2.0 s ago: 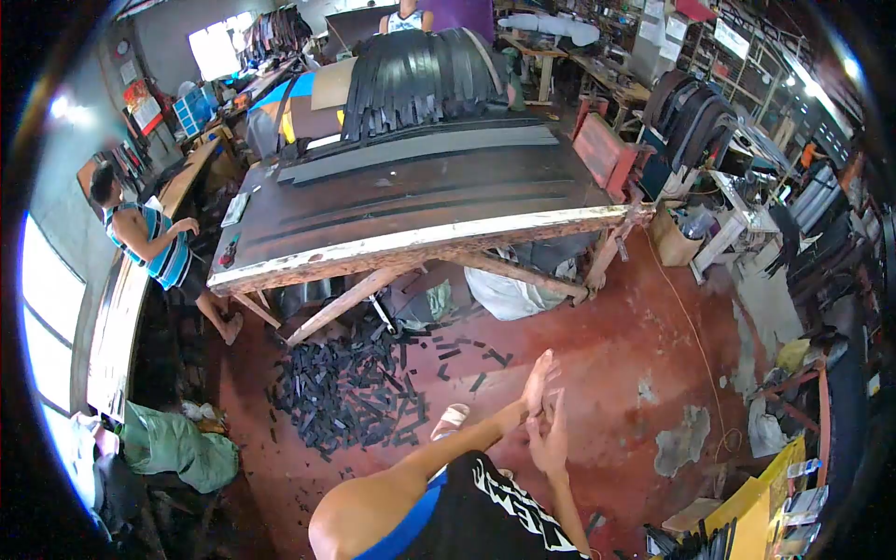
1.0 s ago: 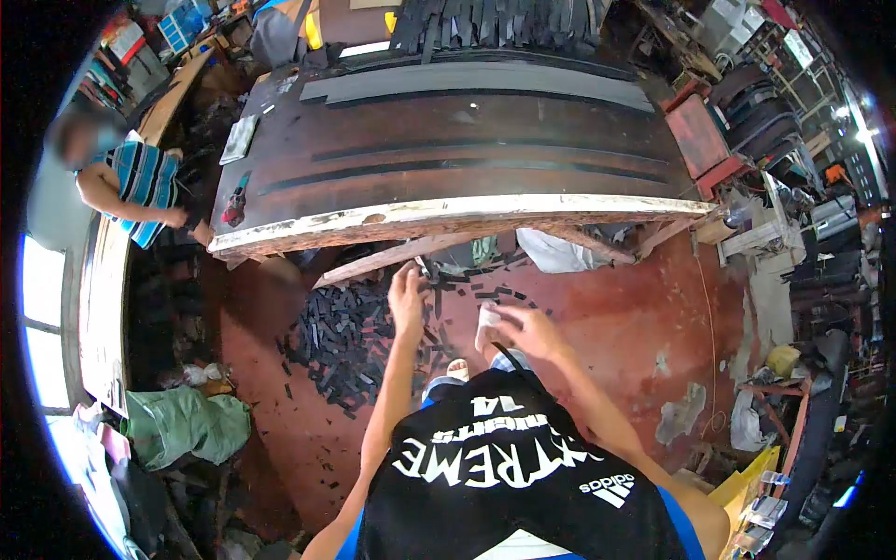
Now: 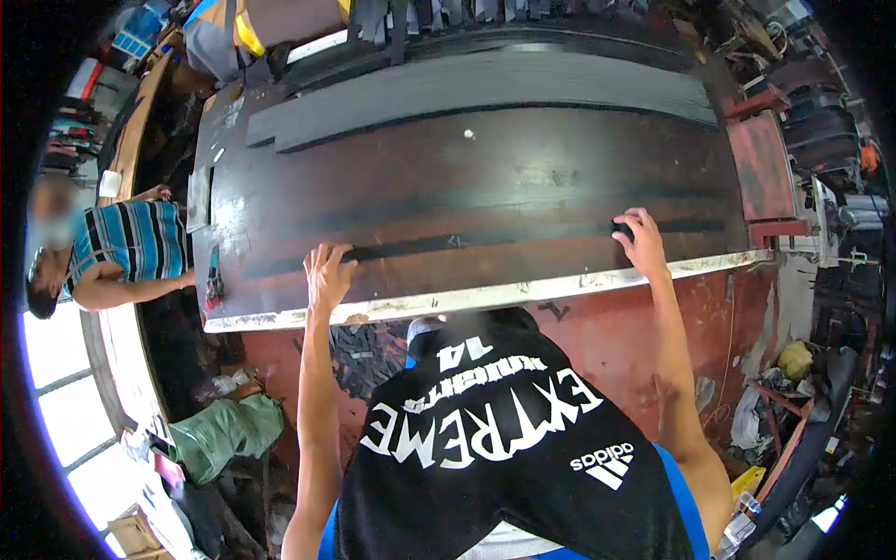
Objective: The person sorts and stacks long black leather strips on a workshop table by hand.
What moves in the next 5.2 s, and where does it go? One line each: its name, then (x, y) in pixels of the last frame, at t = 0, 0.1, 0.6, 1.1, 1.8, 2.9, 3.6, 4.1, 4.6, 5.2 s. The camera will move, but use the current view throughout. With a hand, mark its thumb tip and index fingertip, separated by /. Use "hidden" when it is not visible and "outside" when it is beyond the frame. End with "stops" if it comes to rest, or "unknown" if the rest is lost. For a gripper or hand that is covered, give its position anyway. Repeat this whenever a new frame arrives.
long black leather strip: (473, 239) (473, 242) (489, 243) (499, 236) (491, 237) (467, 243) stops
left hand: (352, 263)/(345, 246) (352, 256)/(348, 240) (340, 238)/(337, 224) (342, 247)/(337, 233) (341, 249)/(335, 234) (391, 360)/(392, 353) (358, 259)/(327, 245) unknown
right hand: (616, 235)/(619, 222) (625, 230)/(627, 216) (633, 209)/(638, 194) (636, 221)/(640, 207) (640, 221)/(647, 205) (573, 395)/(574, 392) (601, 227)/(617, 207) unknown

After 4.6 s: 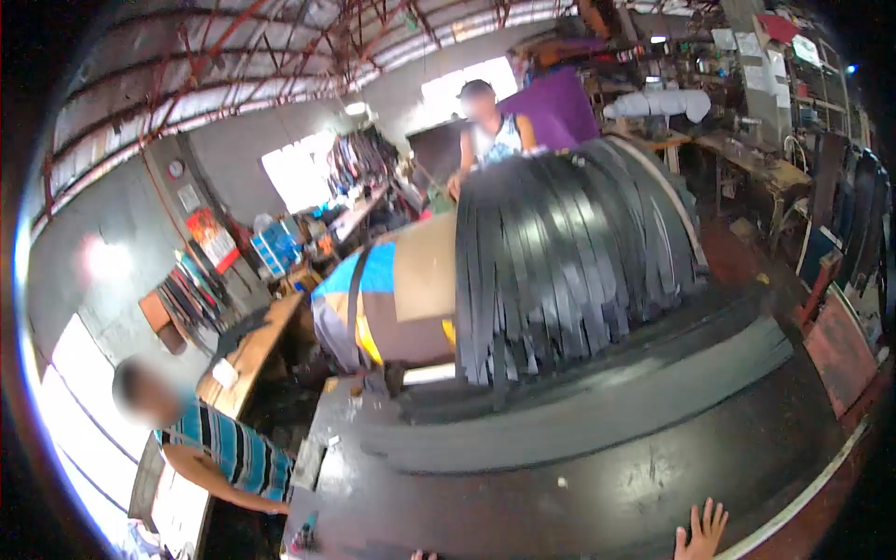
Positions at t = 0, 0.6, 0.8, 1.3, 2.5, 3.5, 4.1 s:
left hand: outside/(431, 555) outside/(433, 556) outside/(432, 555) outside/(432, 555) outside/(431, 554) outside/(433, 557) outside

